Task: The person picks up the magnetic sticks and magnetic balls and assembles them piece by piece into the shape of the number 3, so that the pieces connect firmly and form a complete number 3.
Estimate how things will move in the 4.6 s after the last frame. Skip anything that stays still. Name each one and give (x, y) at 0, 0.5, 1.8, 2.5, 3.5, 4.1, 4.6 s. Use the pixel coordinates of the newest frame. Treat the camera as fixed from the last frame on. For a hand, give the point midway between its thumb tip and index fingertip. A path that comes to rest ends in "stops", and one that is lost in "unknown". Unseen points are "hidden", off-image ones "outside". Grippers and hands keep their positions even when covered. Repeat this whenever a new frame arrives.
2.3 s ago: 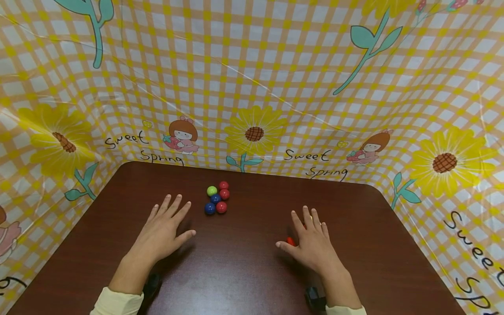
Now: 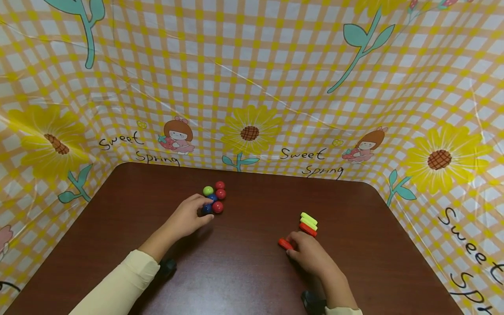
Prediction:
red magnetic ball: (217, 207) (218, 207) (220, 212) (214, 227) (220, 245) (223, 249) (226, 251)
red magnetic stick: (287, 245) (287, 246) (280, 243) (265, 239) (246, 250) stops
left hand: (228, 208) (233, 207) (237, 211) (233, 228) (239, 245) (242, 249) (244, 251)
right hand: (299, 247) (299, 248) (291, 244) (277, 240) (258, 250) stops

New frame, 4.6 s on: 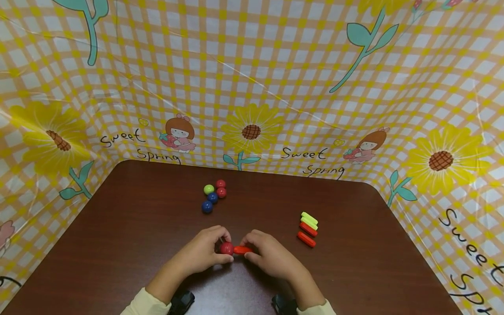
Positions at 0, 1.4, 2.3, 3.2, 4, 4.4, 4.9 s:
blue magnetic ball: (207, 207) (207, 207) (207, 207) (206, 207) (207, 212) (215, 211) (228, 216)
right hand: (256, 250) (253, 243) (238, 212) (221, 206) (221, 211) (228, 210) (240, 215)

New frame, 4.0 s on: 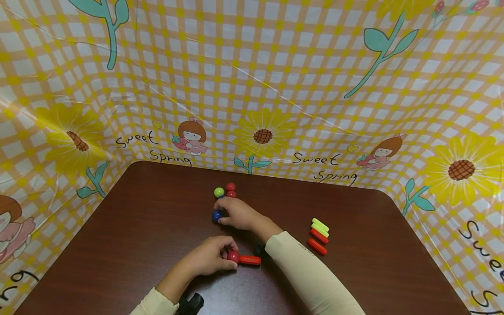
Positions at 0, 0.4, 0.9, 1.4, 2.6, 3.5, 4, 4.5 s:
blue magnetic ball: (217, 215) (225, 214) (239, 220) (254, 229) (268, 260) stops
right hand: (231, 215) (238, 214) (250, 219) (266, 229) (280, 260) (284, 256) (315, 242) (333, 241)

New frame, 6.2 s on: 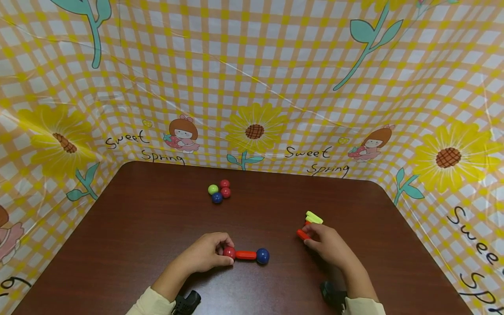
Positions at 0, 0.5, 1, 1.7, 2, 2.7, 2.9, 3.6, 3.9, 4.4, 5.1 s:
red magnetic stick: (303, 235) (293, 234) (282, 234) (270, 233) (266, 235) stops
left hand: (247, 254) (247, 254) (247, 254) (248, 255) (249, 255) (250, 255) (250, 256) (248, 247) (237, 223) (232, 198) (235, 202)
right hand: (315, 236) (305, 235) (294, 234) (283, 232) (279, 232) (276, 235) stops

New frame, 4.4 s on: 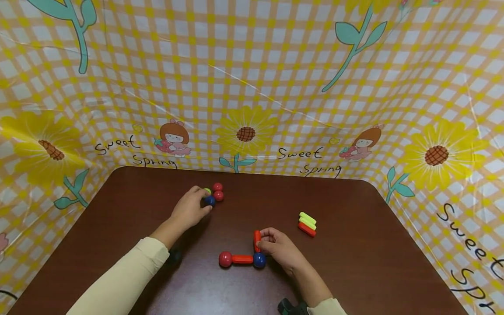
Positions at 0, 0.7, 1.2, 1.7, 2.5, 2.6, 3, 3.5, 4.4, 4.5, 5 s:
blue magnetic ball: (210, 201) (212, 206) (223, 210) (242, 217) (252, 221) (253, 221) (254, 224) stops
left hand: (225, 201) (228, 205) (240, 210) (256, 216) (266, 220) (267, 220) (268, 222) (269, 223) (246, 257) stops

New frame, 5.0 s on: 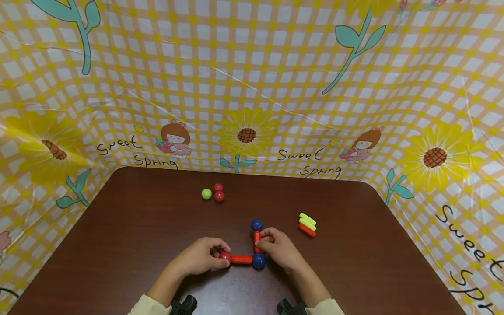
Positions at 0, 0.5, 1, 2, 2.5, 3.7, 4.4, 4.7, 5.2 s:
red magnetic stick: (307, 230) (307, 230) (307, 230) (307, 230) (304, 228) (303, 229) (299, 232) (296, 230) (289, 232)
right hand: (270, 239) (270, 240) (271, 239) (317, 224) (319, 227) (316, 231) (312, 233) (310, 231) (303, 232)

